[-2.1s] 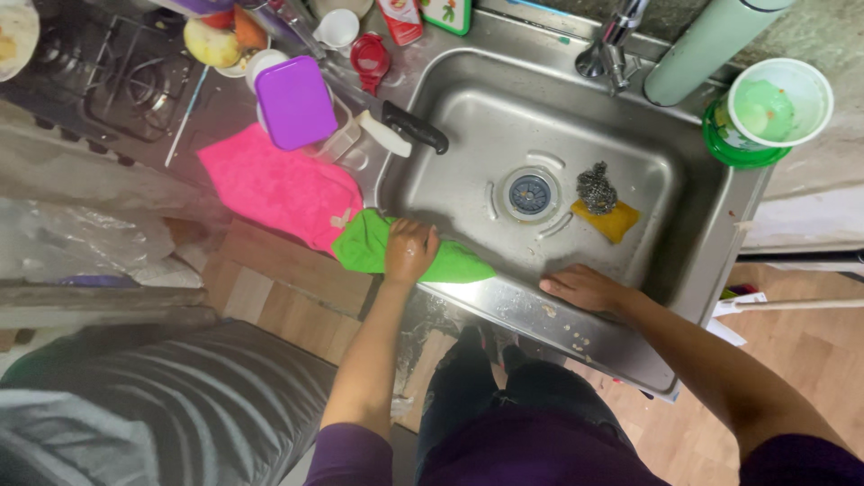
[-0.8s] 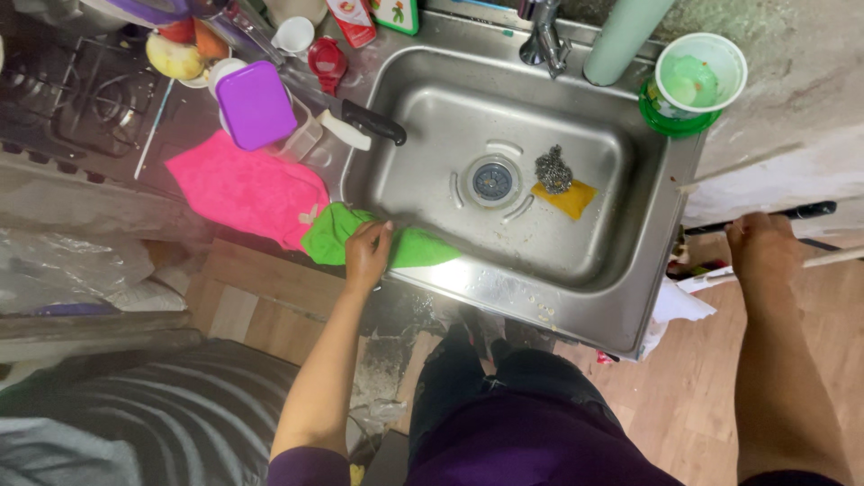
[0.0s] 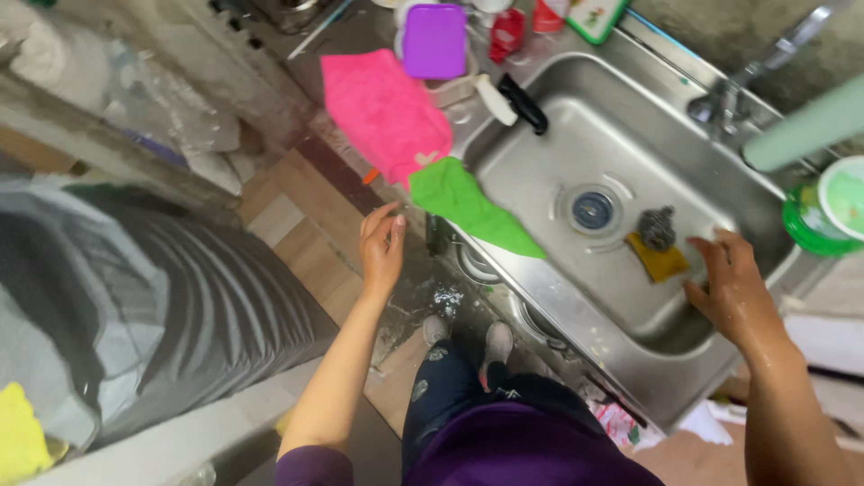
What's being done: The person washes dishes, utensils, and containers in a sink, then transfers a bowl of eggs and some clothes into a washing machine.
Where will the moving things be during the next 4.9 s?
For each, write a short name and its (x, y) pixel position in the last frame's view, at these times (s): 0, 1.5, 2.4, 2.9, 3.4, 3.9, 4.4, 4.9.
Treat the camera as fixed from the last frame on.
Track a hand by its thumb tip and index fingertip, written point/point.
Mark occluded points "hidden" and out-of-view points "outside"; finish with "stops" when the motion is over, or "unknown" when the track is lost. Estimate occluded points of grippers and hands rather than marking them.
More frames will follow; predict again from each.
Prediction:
clear bowl of eggs: hidden outside outside outside (12, 134) (231, 105) (446, 144) (613, 187)
left hand: (402, 219)/(402, 224) outside outside outside (31, 224)/(12, 195) (199, 181)/(200, 136) (378, 182)/(387, 136) (460, 160)/(471, 144)
right hand: (685, 285)/(694, 251) (231, 214)/(217, 204) (143, 182)/(123, 180) (16, 184)/(4, 173) (143, 139)/(145, 101) (332, 160)/(350, 114) (514, 232)/(541, 191) (623, 270)/(659, 242)

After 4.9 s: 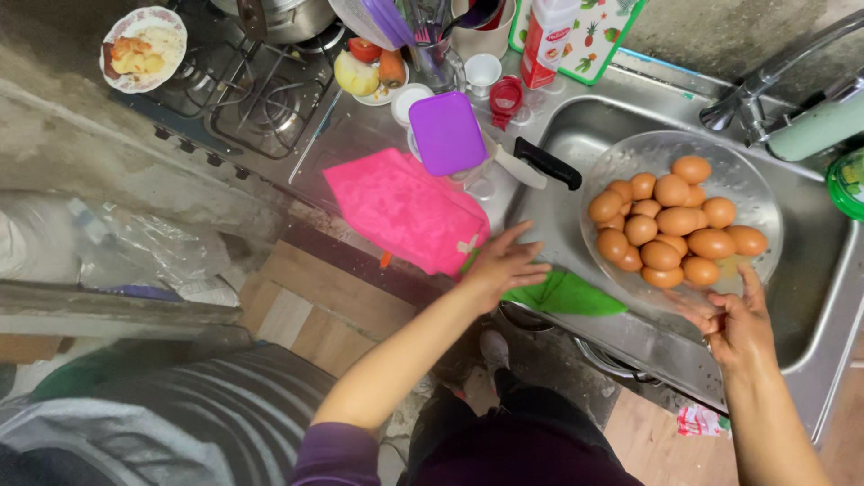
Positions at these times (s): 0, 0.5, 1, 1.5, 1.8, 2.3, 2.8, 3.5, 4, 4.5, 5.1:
clear bowl of eggs: (678, 223) (657, 210) (644, 203) (605, 212) (531, 263) hidden hidden hidden hidden hidden hidden
left hand: (532, 251)/(528, 226) (440, 285)/(452, 268) (382, 298)/(393, 280) (261, 348)/(268, 333) (139, 441)/(139, 426) outside outside outside outside outside outside
right hand: (715, 298)/(738, 259) (690, 268)/(714, 236) (668, 258)/(693, 231) (647, 207)/(666, 192) (385, 249)/(393, 254) (156, 421)/(157, 412) (78, 386)/(77, 368) outside outside outside outside

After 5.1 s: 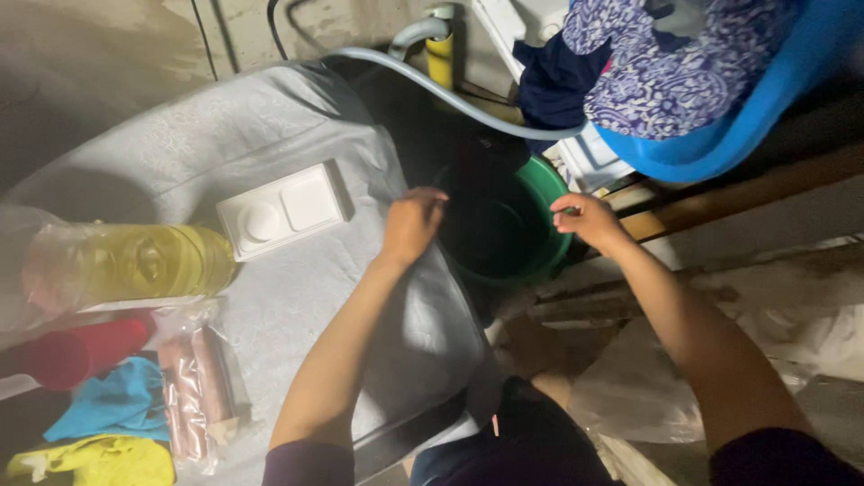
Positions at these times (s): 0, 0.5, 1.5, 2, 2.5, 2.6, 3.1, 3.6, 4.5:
black garment: hidden hidden hidden hidden (504, 159) (503, 181) (539, 229) (643, 254) (760, 342)
maroon underwear: hidden hidden (470, 153) (468, 148) (481, 217) (477, 234) (491, 261) (508, 277) (466, 302)
left hand: (440, 203)/(443, 198) (457, 207)/(458, 189) (446, 189)/(450, 178) (447, 189)/(452, 178) (478, 187)/(476, 196) (482, 203)/(474, 196) (510, 273)/(512, 243) (470, 260)/(484, 253) (356, 267)/(376, 253)
right hand: (558, 220)/(554, 213) (503, 207)/(501, 199) (473, 144)/(479, 146) (485, 151)/(485, 152) (497, 231)/(494, 215) (491, 256)/(490, 240) (531, 277)/(550, 249) (713, 299)/(719, 274) (861, 465)/(840, 412)

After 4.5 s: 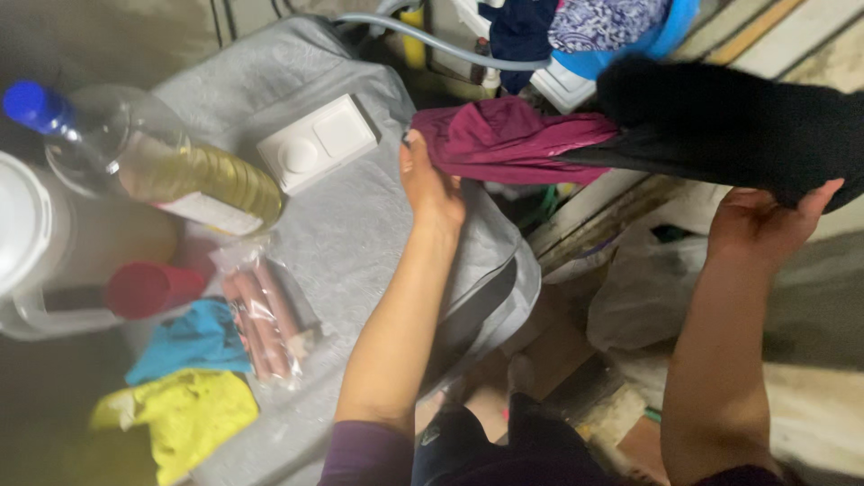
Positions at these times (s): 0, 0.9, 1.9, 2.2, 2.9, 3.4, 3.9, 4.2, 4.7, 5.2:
black garment: (736, 128) outside outside outside outside outside outside outside outside hidden
maroon underwear: (506, 142) (551, 297) hidden hidden hidden hidden hidden hidden hidden hidden
left hand: (410, 131)/(422, 123) (516, 250)/(550, 230) outside outside outside outside outside outside outside (384, 463)/(390, 455)
right hand: (831, 183)/(806, 153) outside outside outside outside outside unknown

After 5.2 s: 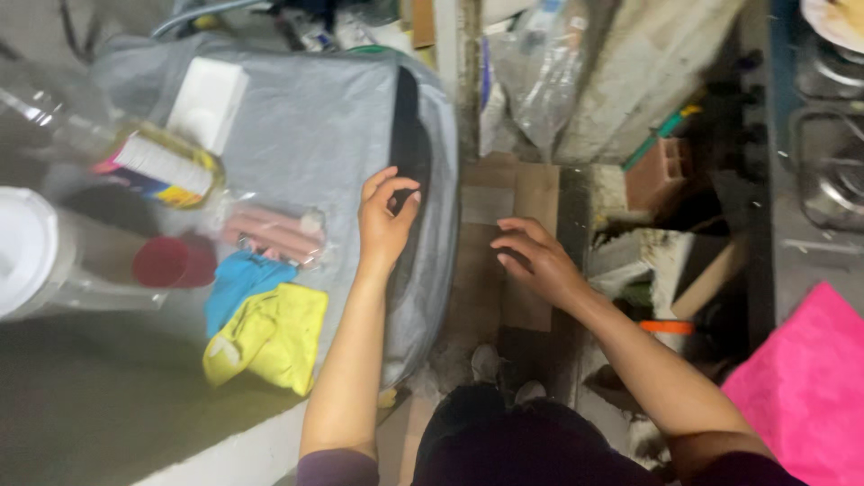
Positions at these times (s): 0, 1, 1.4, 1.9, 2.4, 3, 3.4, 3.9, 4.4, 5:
cooking oil bottle: (115, 146) (115, 146) (115, 146) hidden hidden (381, 30) (545, 70) (813, 153) outside outside
pack of sausages: (273, 234) (273, 234) (273, 234) (273, 234) (263, 224) (269, 203) (309, 166) (493, 142) (699, 203) (824, 287)
left hand: (418, 197)/(415, 186) (345, 215)/(313, 190) (326, 209)/(300, 203) (299, 207)/(254, 200) (306, 208)/(270, 194) (282, 191)/(271, 178) (328, 167)/(312, 132) (510, 146)/(523, 107) (722, 198)/(739, 173) outside
right hand: (504, 258)/(498, 243) (393, 181)/(371, 170) (364, 149)/(349, 142) unknown

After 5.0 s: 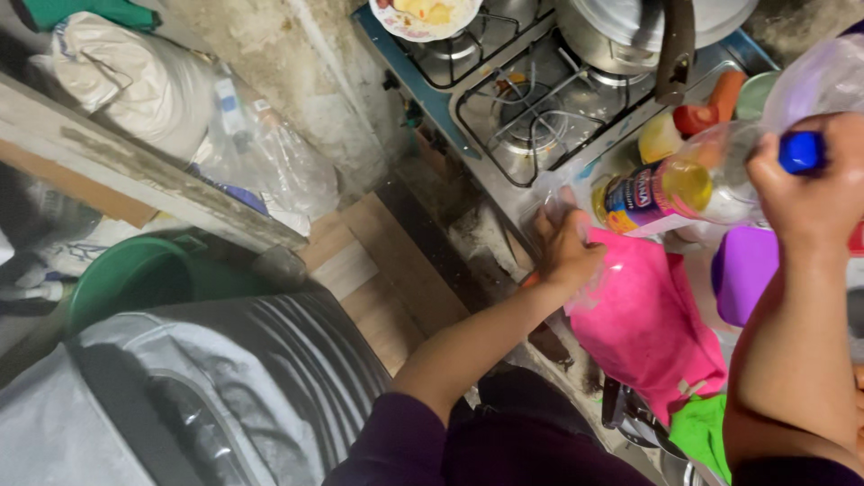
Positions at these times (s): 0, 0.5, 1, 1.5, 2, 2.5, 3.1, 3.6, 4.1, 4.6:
cooking oil bottle: (695, 186) (689, 180) (536, 281) stops
plastic pitcher with white lid: outside outside outside outside outside outside outside outside (226, 225) (460, 114)
red plastic cup: outside outside outside outside outside outside outside (173, 369) (383, 254) (553, 250)
left hand: (601, 246)/(583, 214) (595, 248)/(567, 194) (294, 390)/(277, 380) outside outside outside outside outside (220, 326)/(209, 324) (426, 182)/(418, 164)
right hand: (775, 153)/(793, 158) (752, 167)/(793, 165) (383, 283)/(387, 275) outside outside outside outside (206, 377)/(185, 369) (412, 281)/(409, 266) (567, 287)/(577, 273)

